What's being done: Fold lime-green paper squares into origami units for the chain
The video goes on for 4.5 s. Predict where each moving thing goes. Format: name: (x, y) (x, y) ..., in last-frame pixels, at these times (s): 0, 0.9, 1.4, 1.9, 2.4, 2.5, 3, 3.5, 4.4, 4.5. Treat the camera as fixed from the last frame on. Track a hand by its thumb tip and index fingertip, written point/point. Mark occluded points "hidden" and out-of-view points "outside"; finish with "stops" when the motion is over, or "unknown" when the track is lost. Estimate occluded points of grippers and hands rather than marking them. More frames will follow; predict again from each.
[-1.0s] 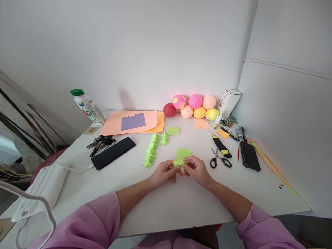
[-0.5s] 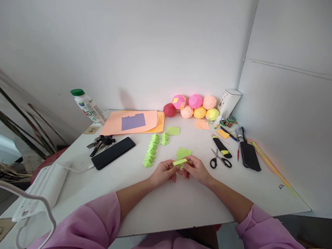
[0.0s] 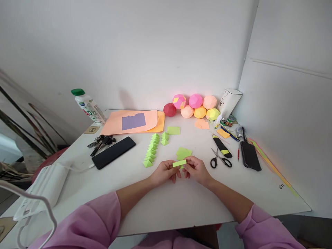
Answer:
lime-green paper square: (179, 164) (181, 168) (179, 165) (185, 159) (180, 167) (180, 165) (180, 169) stops
left hand: (180, 166)/(179, 170) (181, 173)/(178, 175) (182, 169)/(179, 172) (178, 163)/(175, 165) (176, 161)/(174, 161) (176, 161)/(174, 161) (178, 163)/(180, 169) (178, 165)/(178, 164) (181, 169)/(184, 166) (180, 169)/(185, 166)
right hand: (183, 164)/(183, 164) (184, 173)/(179, 163) (183, 169)/(181, 160) (188, 163)/(186, 156) (187, 169)/(178, 165) (187, 167)/(180, 163) (182, 167)/(185, 170) (182, 168)/(185, 171) (183, 167)/(184, 165) (184, 166)/(183, 165)

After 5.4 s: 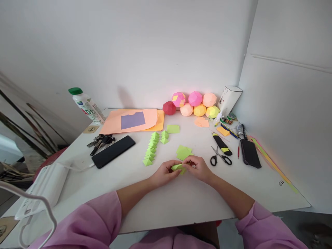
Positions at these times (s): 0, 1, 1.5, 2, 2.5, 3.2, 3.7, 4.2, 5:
lime-green paper square: (178, 168) (182, 171) (183, 172) (183, 174) (185, 171) (182, 167) stops
left hand: (182, 170)/(184, 166) (180, 164)/(178, 166) (178, 162)/(175, 167) (180, 168)/(178, 169) (177, 162)/(176, 163) (178, 163)/(175, 166) (177, 160)/(177, 159) (176, 163)/(173, 164) (179, 166)/(182, 161)
right hand: (183, 165)/(184, 166) (183, 167)/(180, 167) (183, 166)/(181, 168) (182, 168)/(181, 170) (184, 166)/(184, 169) (190, 163)/(190, 166) (183, 163)/(181, 162) (182, 166)/(180, 159) (184, 164)/(188, 166)

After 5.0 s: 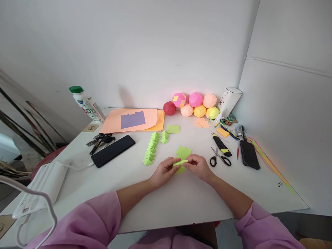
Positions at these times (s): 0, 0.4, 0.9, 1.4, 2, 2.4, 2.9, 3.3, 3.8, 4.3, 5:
lime-green paper square: (181, 165) (181, 166) (180, 167) (178, 168) (178, 168) (179, 167) (179, 170) stops
left hand: (179, 166)/(182, 161) (179, 166)/(183, 166) (181, 168)/(185, 167) (180, 168)/(181, 171) (180, 167)/(180, 171) (179, 165)/(180, 165) (178, 165)/(179, 168) (179, 164)/(178, 170) (179, 166)/(178, 166) (177, 166)/(175, 168) (178, 168)/(178, 170)
right hand: (184, 164)/(188, 167) (184, 164)/(187, 164) (183, 167)/(184, 165) (182, 166)/(184, 167) (186, 162)/(185, 167) (184, 164)/(182, 166) (182, 166)/(181, 169) stops

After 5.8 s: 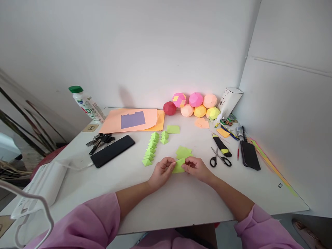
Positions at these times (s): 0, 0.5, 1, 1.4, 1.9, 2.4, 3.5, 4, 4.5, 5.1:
left hand: (175, 163)/(175, 164) (177, 168)/(177, 162) (180, 169)/(177, 168) (178, 167)/(176, 163) (181, 170)/(177, 176) (178, 170)/(180, 163) (180, 169)/(183, 166) (180, 170)/(183, 170) stops
right hand: (182, 166)/(185, 169) (182, 167)/(185, 169) (182, 167)/(184, 169) (183, 166)/(186, 169) (183, 165)/(190, 169) (181, 171)/(187, 171) (184, 165)/(186, 163) (184, 166)/(184, 164) (184, 167)/(184, 166) (185, 165)/(183, 162)

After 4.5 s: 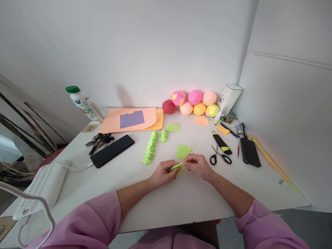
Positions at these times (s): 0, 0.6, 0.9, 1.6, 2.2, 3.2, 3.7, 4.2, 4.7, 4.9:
left hand: (180, 169)/(183, 169) (180, 167)/(181, 168) (180, 167)/(181, 164) (170, 152)/(172, 153) (122, 151)/(123, 139) (142, 147)/(144, 139) (177, 169)/(180, 168) stops

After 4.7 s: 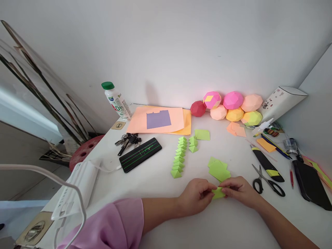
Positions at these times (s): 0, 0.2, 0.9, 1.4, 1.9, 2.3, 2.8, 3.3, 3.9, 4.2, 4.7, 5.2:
lime-green paper square: (218, 193) (218, 193) (217, 192) (214, 187) (216, 193) (219, 197) (217, 198) (217, 200) (216, 201) (214, 199) (209, 197) (209, 196)
left hand: (212, 195)/(217, 193) (211, 195)/(217, 193) (211, 195)/(217, 188) (214, 190)/(214, 186) (218, 191)/(215, 191) (221, 196)/(219, 192) (217, 197)/(215, 197) (217, 197)/(215, 198) (213, 191)/(212, 199) (218, 198)/(214, 198) (216, 196)/(212, 197) (216, 194)/(210, 194)
right hand: (221, 189)/(218, 190) (221, 190)/(218, 190) (221, 189)/(218, 190) (219, 188)/(215, 186) (220, 192)/(216, 189) (224, 196)/(219, 193) (223, 198)/(218, 198) (223, 199)/(218, 200) (223, 199)/(219, 200) (220, 199)/(217, 200) (221, 197)/(219, 200) (221, 197)/(219, 196)

